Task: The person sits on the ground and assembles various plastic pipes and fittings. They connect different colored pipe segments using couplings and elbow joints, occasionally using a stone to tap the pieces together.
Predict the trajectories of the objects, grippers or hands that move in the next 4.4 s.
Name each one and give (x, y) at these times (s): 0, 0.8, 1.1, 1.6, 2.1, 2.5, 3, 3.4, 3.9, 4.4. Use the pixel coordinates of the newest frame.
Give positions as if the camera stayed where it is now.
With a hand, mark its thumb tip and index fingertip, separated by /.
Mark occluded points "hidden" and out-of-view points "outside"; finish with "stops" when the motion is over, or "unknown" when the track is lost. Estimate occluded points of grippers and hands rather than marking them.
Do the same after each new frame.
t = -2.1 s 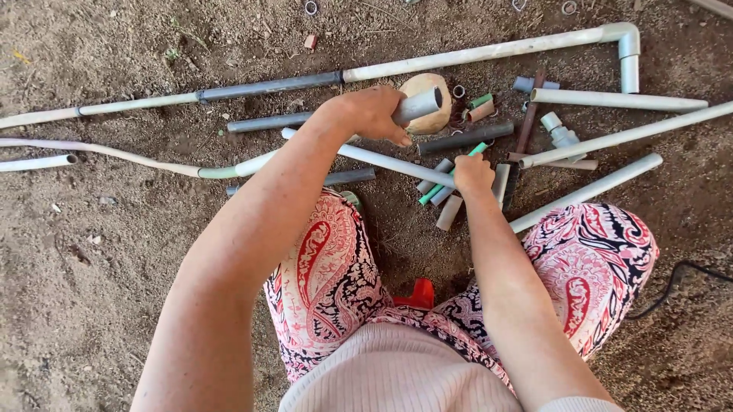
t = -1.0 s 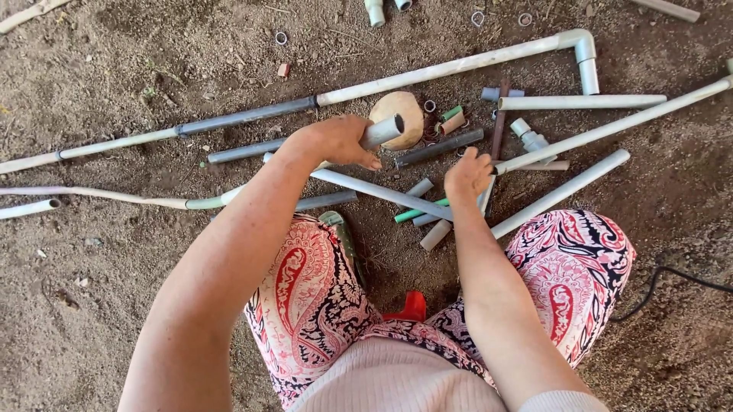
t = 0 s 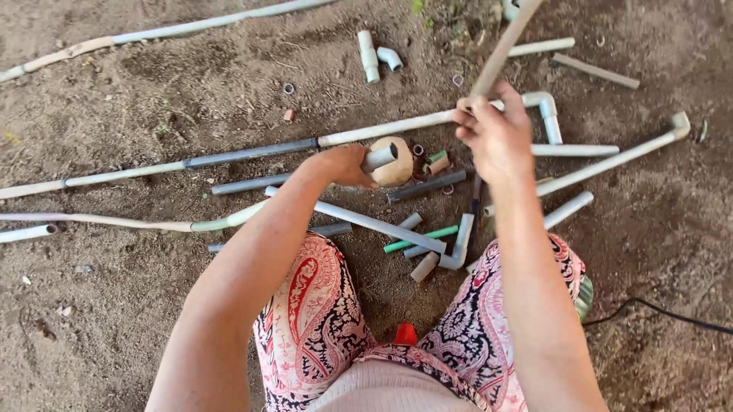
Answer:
long jointed pipe with white, green and lilac sections: (204, 227) (209, 228) (208, 229) (220, 215) (221, 221) (221, 214) (220, 204) (220, 214) (211, 230) (216, 236)
tan-brown pipe segment: (504, 48) (451, 122) (447, 123) (440, 129) (438, 127) (437, 126) (426, 120) (430, 120) (436, 132) (445, 147)
short dark gray pipe: (426, 187) (426, 187) (426, 187) (426, 187) (426, 187) (426, 187) (426, 187) (426, 141) (561, 137) (566, 136)
left hand: (376, 191)/(366, 166) (379, 194)/(370, 171) (376, 194)/(370, 168) (410, 157)/(405, 139) (414, 146)/(405, 144) (413, 147)/(407, 144) (403, 138)/(400, 140) (406, 143)/(403, 137) (411, 154)/(406, 144) (418, 168)/(409, 153)
right hand: (474, 93)/(488, 83) (402, 142)/(407, 138) (425, 121)/(411, 128) (407, 137)/(408, 132) (423, 196)/(422, 198) (424, 213)/(427, 210) (426, 192)/(420, 176) (429, 144)/(443, 143) (561, 100)/(559, 102) (553, 92)/(547, 96)

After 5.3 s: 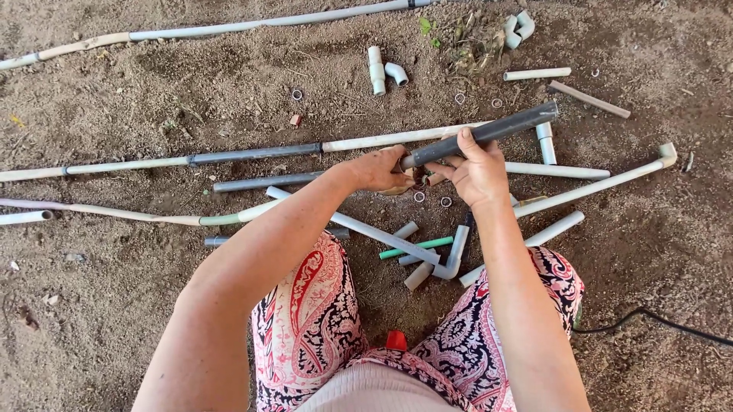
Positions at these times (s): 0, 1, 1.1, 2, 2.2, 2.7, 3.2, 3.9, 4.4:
long jointed pipe with white, green and lilac sections: (214, 220) (221, 214) (220, 215) (219, 217) (217, 212) (216, 192) (210, 182) (219, 138) (213, 151)
tan-brown pipe segment: (405, 162) (417, 159) (418, 159) (438, 149) (437, 153) (490, 163) (461, 164) stops
short dark gray pipe: (481, 134) (482, 137) (499, 132) (442, 194) (430, 192) stops
medium dark gray pipe: (274, 180) (274, 180) (274, 180) (274, 180) (274, 180) (274, 180) (274, 180) (274, 180) (297, 161)
left hand: (412, 183)/(407, 161) (421, 173)/(411, 159) (422, 171)/(413, 162) (416, 171)/(409, 160) (411, 178)/(404, 162) (383, 132)/(375, 106) (394, 152)/(399, 128) (400, 143)/(404, 123) (396, 147)/(398, 127)
right hand: (466, 128)/(472, 133) (462, 130)/(471, 134) (482, 121)/(487, 127) (438, 158)/(453, 144) (435, 151)/(431, 145) (525, 149)/(512, 162) (402, 166)/(410, 155) (335, 174)/(329, 155) (332, 160)/(335, 160)

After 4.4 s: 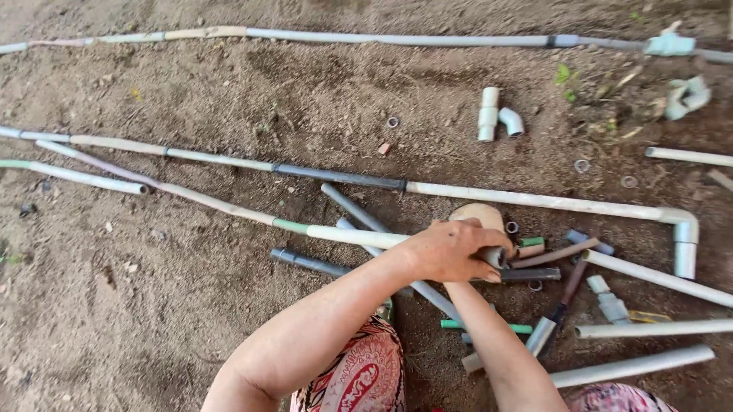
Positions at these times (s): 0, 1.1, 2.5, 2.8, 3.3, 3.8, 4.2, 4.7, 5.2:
long jointed pipe with white, green and lilac sections: (284, 224) (279, 324) (298, 324) (300, 305) (294, 279) (293, 298) (278, 305) (283, 310) (283, 302)
medium dark gray pipe: (372, 222) outside (604, 342) (623, 330) stops
long dark gray pipe with flared end: (326, 268) (326, 268) (326, 268) (326, 268) (382, 290) (464, 211) outside outside outside
light blue-gray L-shaped pipe with elbow: (418, 286) (418, 286) (418, 286) (441, 309) (451, 294) stops
left hand: (501, 280)/(510, 248) (518, 322)/(515, 292) (508, 341)/(509, 299) (499, 323)/(499, 295) (492, 323)/(496, 291) (499, 316)/(499, 284) (504, 308)/(498, 281) (507, 319)/(505, 283) (506, 314)/(502, 280)
right hand: (411, 223)/(414, 222) (621, 347)/(628, 338) (547, 304)/(542, 316) (426, 309)/(426, 305) (410, 322)/(421, 307) (497, 302)/(499, 304) (603, 374)/(618, 353) (540, 318)/(555, 301) (533, 316)/(548, 300)

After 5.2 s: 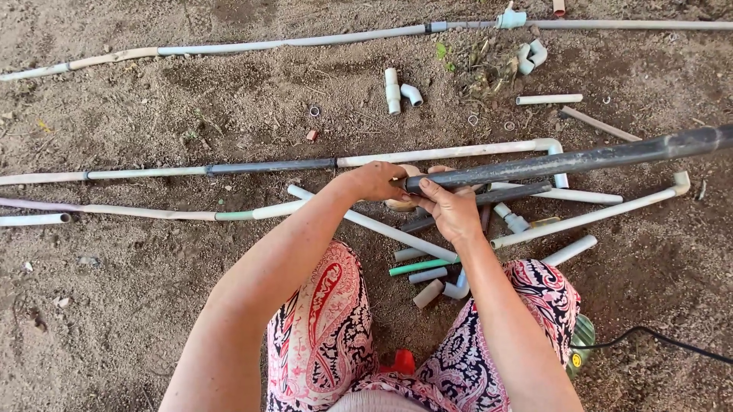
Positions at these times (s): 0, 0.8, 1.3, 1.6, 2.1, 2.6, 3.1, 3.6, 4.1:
long jointed pipe with white, green and lilac sections: (229, 216) (225, 213) (237, 208) (248, 199) (254, 198) (247, 205) (232, 226) stops
long dark gray pipe with flared end: (573, 161) (533, 162) (467, 189) (487, 179) (491, 175) stops
long straight white pipe: (585, 219) (585, 219) (585, 219) (585, 219) (601, 207) (702, 109) (531, 15) outside (354, 94)
beige elbow fitting: (681, 183) (681, 183) (681, 183) (681, 183) (702, 171) (688, 118) (662, 20) outside (517, 208)
left hand: (411, 200)/(405, 183) (404, 199)/(400, 185) (393, 193)/(391, 178) (391, 192)/(392, 181) (400, 193)/(395, 182) (399, 190)/(396, 178) (433, 81)/(422, 61) (453, 73)/(429, 65) (399, 116)/(417, 105)
right hand: (421, 180)/(430, 170) (422, 173)/(427, 176) (427, 199)/(434, 208) (442, 206)/(435, 218) (512, 221)/(528, 239) (596, 139)/(591, 152) (442, 198)/(440, 209) (464, 183)/(452, 178) (506, 177)/(485, 169)

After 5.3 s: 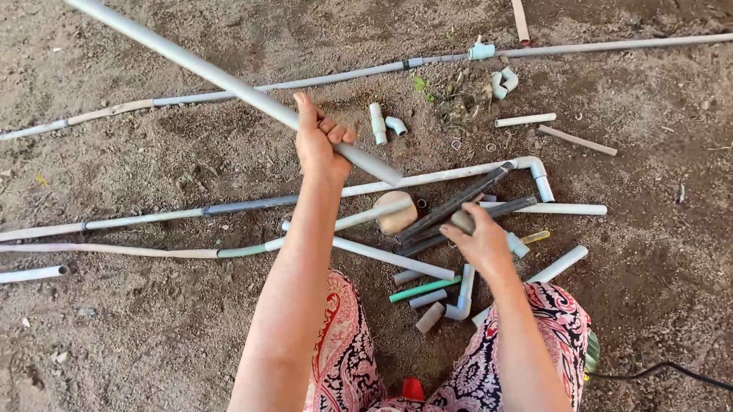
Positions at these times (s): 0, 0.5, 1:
long straight white pipe: (235, 87) (494, 131) (530, 203)
beige elbow fitting: (464, 221) (459, 264) (459, 264)
left hand: (294, 94)/(315, 118) (436, 188)/(419, 174) (394, 178)/(392, 167)
right hand: (440, 224)/(462, 205) (472, 204)/(462, 178) (551, 195)/(547, 193)

